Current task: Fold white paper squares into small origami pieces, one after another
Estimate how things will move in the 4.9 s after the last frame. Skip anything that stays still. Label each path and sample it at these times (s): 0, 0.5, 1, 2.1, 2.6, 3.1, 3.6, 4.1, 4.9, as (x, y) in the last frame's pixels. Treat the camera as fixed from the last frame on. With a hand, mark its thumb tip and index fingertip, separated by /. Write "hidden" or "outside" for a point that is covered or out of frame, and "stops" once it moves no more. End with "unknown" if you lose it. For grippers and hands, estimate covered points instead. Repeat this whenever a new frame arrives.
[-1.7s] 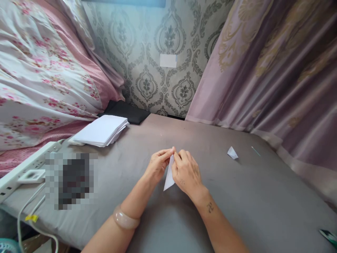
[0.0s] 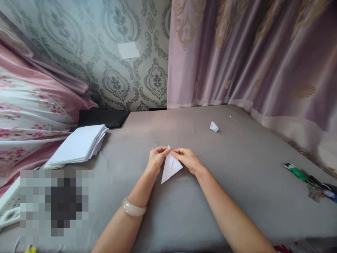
white origami paper: (171, 166) (174, 164) (182, 157) (171, 152) (172, 157) stops
left hand: (174, 148)/(171, 150) (170, 147)/(171, 149) (179, 154)/(180, 154) (169, 150)/(168, 149) (167, 156)/(167, 152) (168, 158)/(169, 151) (164, 158)/(171, 155) (166, 160)/(170, 161) (170, 160)/(168, 161)
right hand: (171, 152)/(171, 154) (176, 150)/(175, 151) (185, 144)/(184, 145) (177, 152)/(176, 141) (178, 155)/(175, 149) (175, 157)/(174, 146) (182, 156)/(174, 153) (184, 156)/(175, 153) (189, 164)/(178, 160)

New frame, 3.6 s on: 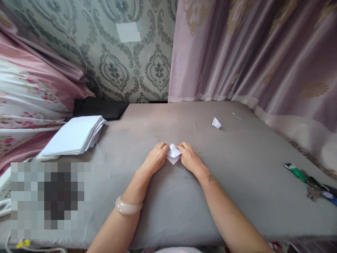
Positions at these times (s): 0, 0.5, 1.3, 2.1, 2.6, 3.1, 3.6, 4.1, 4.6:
left hand: (165, 153)/(171, 151) (167, 156)/(171, 157) (171, 156)/(169, 157) (170, 159)/(169, 153) (167, 157)/(169, 153) (168, 160)/(177, 155) (172, 161)/(177, 161) (172, 159)/(175, 153) (161, 151)/(165, 152)
right hand: (183, 152)/(175, 149) (185, 153)/(176, 149) (190, 161)/(179, 156) (176, 150)/(172, 145) (173, 158)/(172, 145) (175, 157)/(173, 145) (179, 162)/(177, 155) (176, 156)/(171, 153) (173, 155)/(170, 148)

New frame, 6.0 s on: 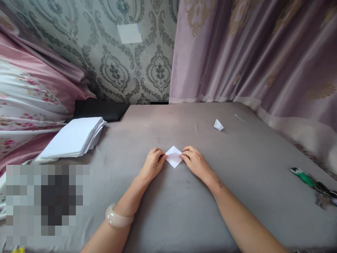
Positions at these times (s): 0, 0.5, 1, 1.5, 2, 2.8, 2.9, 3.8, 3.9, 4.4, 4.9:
left hand: (166, 155)/(167, 157) (165, 153)/(165, 156) (166, 153)/(165, 156) (165, 153)/(162, 157) (165, 153)/(162, 157) (164, 154)/(173, 151) (165, 154)/(173, 152) (146, 147)/(150, 144) (146, 147)/(149, 145) (152, 148)/(155, 148) (165, 159)/(170, 157)
right hand: (182, 155)/(180, 158) (182, 152)/(182, 156) (181, 152)/(182, 156) (181, 152)/(182, 156) (184, 152)/(183, 156) (184, 153)/(186, 154) (186, 154)/(187, 154) (170, 163)/(167, 154) (169, 164)/(165, 154) (166, 163)/(163, 155) (172, 165)/(170, 156)

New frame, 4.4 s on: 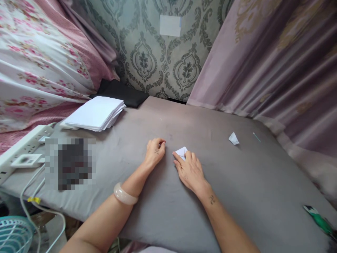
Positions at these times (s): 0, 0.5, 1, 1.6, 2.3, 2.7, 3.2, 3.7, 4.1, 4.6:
white origami paper: (181, 153) (182, 155) (183, 155) (183, 158) (187, 148) (190, 151) (185, 153) stops
left hand: (164, 144)/(167, 144) (175, 158)/(180, 157) (175, 162)/(181, 156) (177, 153)/(177, 152) (184, 154)/(179, 145) (189, 160)/(185, 150) (178, 153)/(183, 151) (176, 157)/(177, 157) (176, 153)/(175, 156) (176, 151)/(174, 155)
right hand: (176, 162)/(174, 153) (182, 165)/(180, 156) (184, 164)/(180, 159) (187, 158)/(183, 157) (193, 154)/(193, 146) (190, 156)/(187, 152) (191, 157)/(186, 154) (189, 162)/(186, 160) (191, 158)/(189, 161) (190, 156)/(190, 160)

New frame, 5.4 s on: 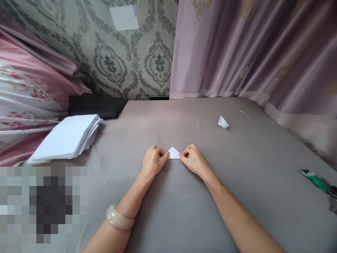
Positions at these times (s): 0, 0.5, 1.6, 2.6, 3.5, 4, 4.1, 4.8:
left hand: (167, 153)/(164, 158) (167, 153)/(164, 158) (169, 153)/(164, 158) (163, 156)/(161, 158) (165, 163)/(169, 164) (167, 166)/(174, 156) (167, 166)/(174, 157) (165, 166)/(175, 161)
right hand: (181, 154)/(182, 158) (183, 155)/(186, 160) (181, 157)/(173, 154) (173, 164)/(169, 157) (181, 164)/(172, 162) (178, 162)/(171, 152) (178, 162)/(170, 151) (175, 154)/(172, 156)

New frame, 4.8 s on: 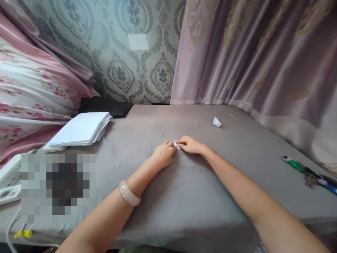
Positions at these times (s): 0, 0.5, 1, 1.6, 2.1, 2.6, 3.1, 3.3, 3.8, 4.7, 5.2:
white origami paper: (176, 145) (177, 144) (176, 143) (184, 146) (181, 137) (178, 134) (177, 134) (183, 137) (184, 141) (182, 138) (181, 136)
left hand: (171, 154)/(178, 151) (177, 144)/(176, 140) (178, 139)/(173, 136) (183, 143)/(180, 144) (180, 140)/(178, 141) (176, 138)/(175, 139) (176, 137)/(176, 138) (181, 138)/(180, 140) (182, 138)/(180, 147) (182, 140)/(178, 139) (182, 139)/(178, 132)
right hand: (178, 144)/(175, 147) (180, 145)/(178, 142) (186, 136)/(185, 133) (185, 135)/(183, 139) (182, 138)/(180, 143) (183, 141)/(181, 131) (183, 140)/(179, 135) (184, 137)/(182, 139) (187, 141)/(181, 144) (184, 139)/(183, 139) (184, 138)/(184, 135)

